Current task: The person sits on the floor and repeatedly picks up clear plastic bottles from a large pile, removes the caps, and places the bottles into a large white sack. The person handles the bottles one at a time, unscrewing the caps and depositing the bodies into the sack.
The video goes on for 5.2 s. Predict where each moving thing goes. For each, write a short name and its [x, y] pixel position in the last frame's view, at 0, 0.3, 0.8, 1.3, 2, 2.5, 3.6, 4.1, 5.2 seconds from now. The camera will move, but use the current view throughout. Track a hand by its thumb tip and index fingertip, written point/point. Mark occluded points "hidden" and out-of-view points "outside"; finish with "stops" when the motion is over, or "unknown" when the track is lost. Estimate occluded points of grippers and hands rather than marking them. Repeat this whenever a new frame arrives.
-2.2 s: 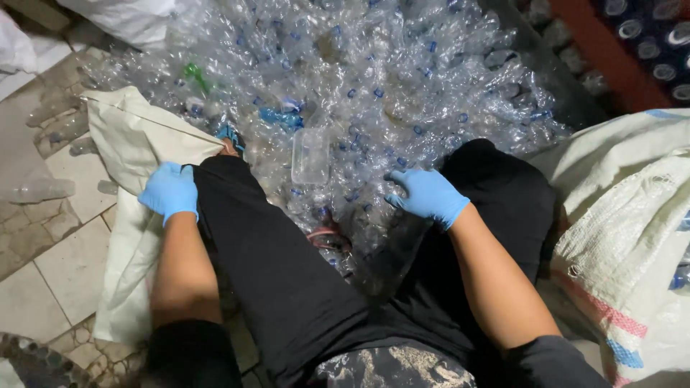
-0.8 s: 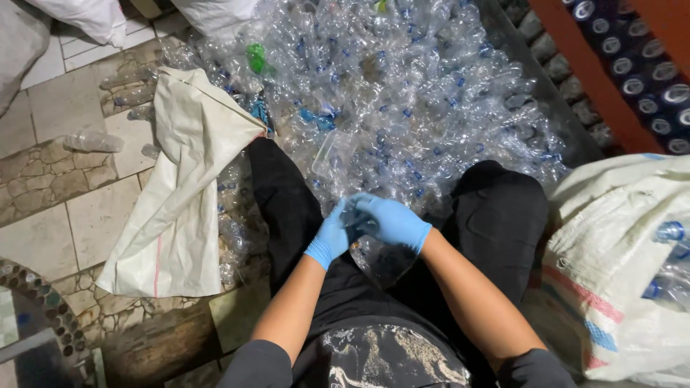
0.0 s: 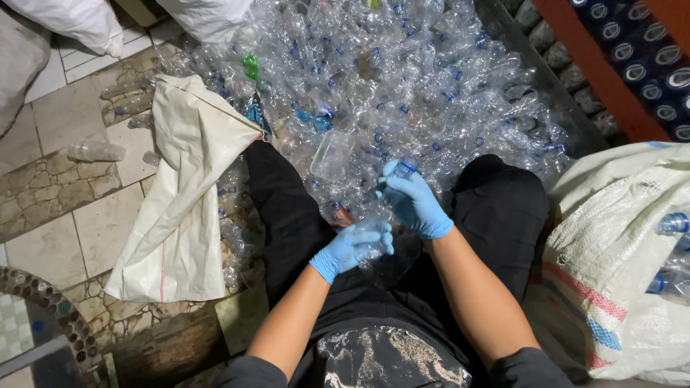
clear plastic bottle: [386, 205] [382, 196] [390, 211] [405, 199] [398, 213] [393, 238] [405, 207] [572, 258] hidden
left hand: [378, 237]/[387, 226] [385, 231]/[370, 206] [377, 265]/[395, 246] [394, 228]/[377, 195] [402, 258]/[392, 240] [382, 274]/[399, 267] [400, 254]/[385, 247] [521, 284]/[539, 262] [402, 232]/[391, 210]
right hand: [386, 180]/[384, 168] [384, 170]/[388, 157] [395, 206]/[393, 182] [414, 167]/[423, 160] [394, 208]/[391, 185] [394, 242]/[387, 219] [396, 207]/[403, 184] [578, 264]/[611, 237] [513, 233]/[530, 203]

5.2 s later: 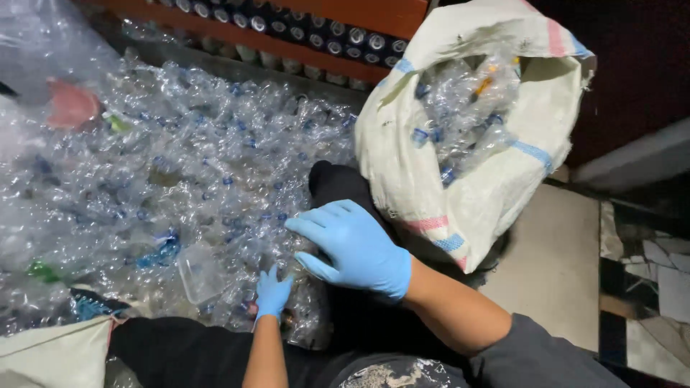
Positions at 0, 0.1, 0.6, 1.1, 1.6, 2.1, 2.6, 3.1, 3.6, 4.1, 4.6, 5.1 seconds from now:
clear plastic bottle: hidden hidden hidden hidden [242, 257] [197, 260] [206, 243] [212, 248] [200, 258] [186, 303] [201, 260] [221, 285]
left hand: [297, 275]/[276, 264] [301, 280]/[280, 269] [297, 284]/[281, 276] [297, 262]/[280, 263] [253, 260]/[262, 251] [168, 281]/[214, 262] [243, 262]/[183, 257] [239, 278]/[231, 261] [229, 277]/[230, 271] [184, 309]/[225, 306] [223, 274]/[228, 276] [201, 282]/[245, 288]
right hand: [302, 255]/[294, 224] [276, 251]/[272, 226] [250, 231]/[251, 220] [242, 250]/[238, 235] [229, 240]/[223, 219] [180, 241]/[152, 216] [179, 239]/[182, 212] [189, 240]/[174, 223] [187, 263]/[191, 238] [167, 273]/[131, 285] [182, 270]/[181, 263] [206, 272]/[172, 260]

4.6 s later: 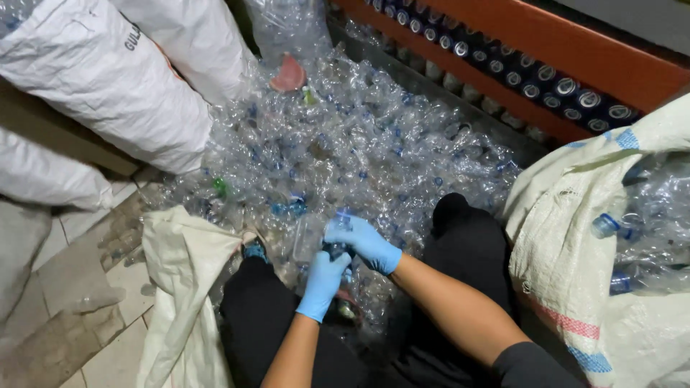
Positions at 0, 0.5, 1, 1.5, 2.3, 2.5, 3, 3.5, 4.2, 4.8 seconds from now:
clear plastic bottle: [337, 239] [348, 267] [355, 255] [373, 254] outside outside outside hidden hidden hidden
white woven sack with red and blue stripes: [602, 248] [602, 248] [602, 248] [602, 248] [602, 248] [602, 248] outside outside outside [597, 246]
left hand: [347, 259]/[349, 262] [334, 258]/[363, 281] [372, 263]/[371, 269] [386, 276]/[392, 263] [399, 269]/[409, 267] [404, 273]/[409, 259] [593, 267]/[537, 215] [615, 104]/[628, 100] [561, 190]/[574, 181] [334, 209]/[328, 197]
right hand: [328, 240]/[327, 235] [351, 252]/[326, 230] [335, 248]/[334, 241] [356, 254]/[364, 243] outside outside outside outside outside [380, 227]/[378, 212]

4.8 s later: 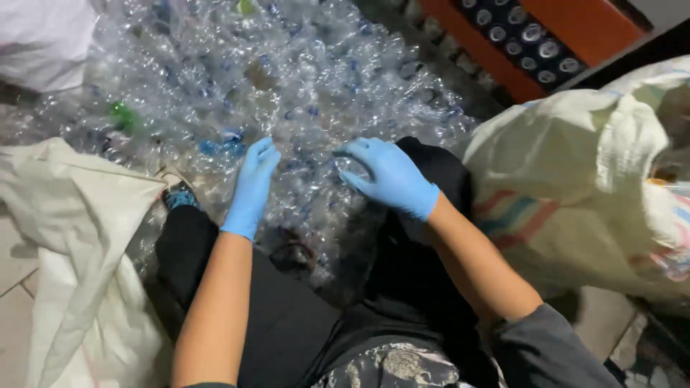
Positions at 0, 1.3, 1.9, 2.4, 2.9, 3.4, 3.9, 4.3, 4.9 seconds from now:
clear plastic bottle: hidden [260, 191] [267, 220] [250, 223] [267, 218] [264, 223] [243, 223] [264, 218] [270, 220]
left hand: [280, 153]/[269, 140] [242, 175]/[242, 166] [240, 203]/[245, 196] [221, 204]/[223, 207] [247, 202]/[251, 191] [240, 195]/[250, 203] [199, 197]/[216, 205] [241, 204]/[247, 213] [262, 201]/[266, 200]
right hand: [346, 175]/[343, 157] [298, 209]/[280, 193] [283, 210]/[286, 223] [277, 246]/[265, 215] [285, 217]/[280, 219] [276, 217]/[279, 238] [273, 246]/[252, 226] [283, 216]/[266, 203] [289, 222]/[288, 211]

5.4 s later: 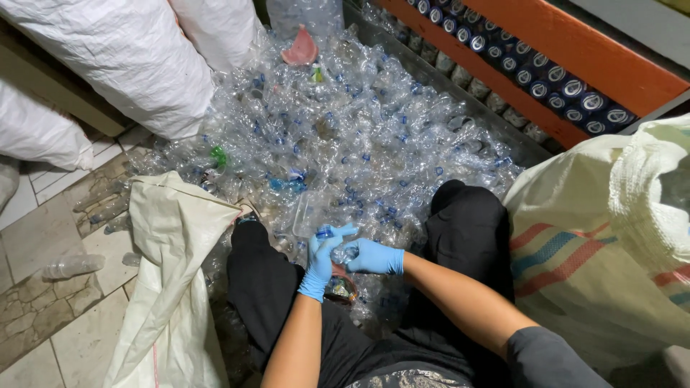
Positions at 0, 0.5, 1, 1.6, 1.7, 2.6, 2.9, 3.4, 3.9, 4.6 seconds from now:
clear plastic bottle: [339, 248] [449, 216] outside hidden hidden hidden hidden hidden hidden hidden
clear plastic bottle: hidden hidden hidden hidden hidden hidden [375, 180] [359, 160] [366, 210] [374, 188]
left hand: [345, 236]/[350, 235] [363, 227]/[376, 229] [365, 242]/[379, 219] [361, 219]/[372, 215] [359, 215]/[368, 208] [335, 183]/[334, 180] [346, 185]/[336, 179] [361, 211]/[351, 194] [363, 253]/[376, 244] [380, 221]/[360, 195]
right hand: [350, 268]/[350, 265] [462, 234]/[472, 198] outside [484, 231]/[483, 195] [429, 216]/[427, 191] [404, 204]/[402, 180] [376, 183]/[381, 178] [353, 167]/[358, 142] [358, 185]/[358, 182] [362, 155]/[370, 157]

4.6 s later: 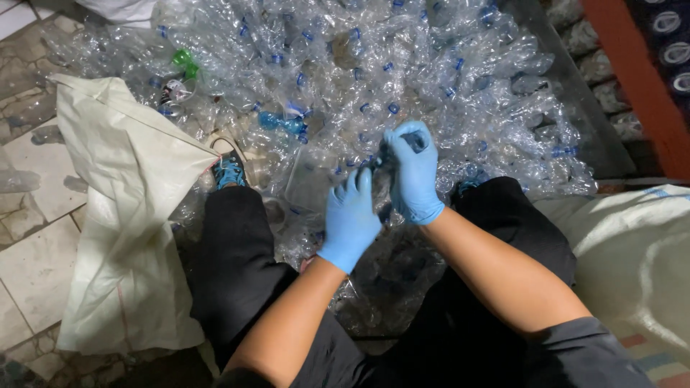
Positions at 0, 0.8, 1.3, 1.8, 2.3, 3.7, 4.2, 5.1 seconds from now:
clear plastic bottle: [390, 172] [383, 192] [368, 165] [388, 179] [391, 206] [377, 183] [384, 190] [389, 200]
left hand: [385, 209]/[366, 171] [394, 222]/[383, 229] [347, 184]/[342, 186] [383, 211]/[370, 213] [402, 246]/[391, 229] [386, 220]/[374, 210] [402, 224]/[383, 229] [412, 245]/[397, 249]
right hand: [386, 129]/[397, 135] [376, 186]/[384, 174] [359, 145]/[371, 129] [370, 151]/[381, 154] [394, 208]/[397, 201] [365, 150]/[368, 150] [384, 147]/[388, 156] [392, 166]/[393, 164]

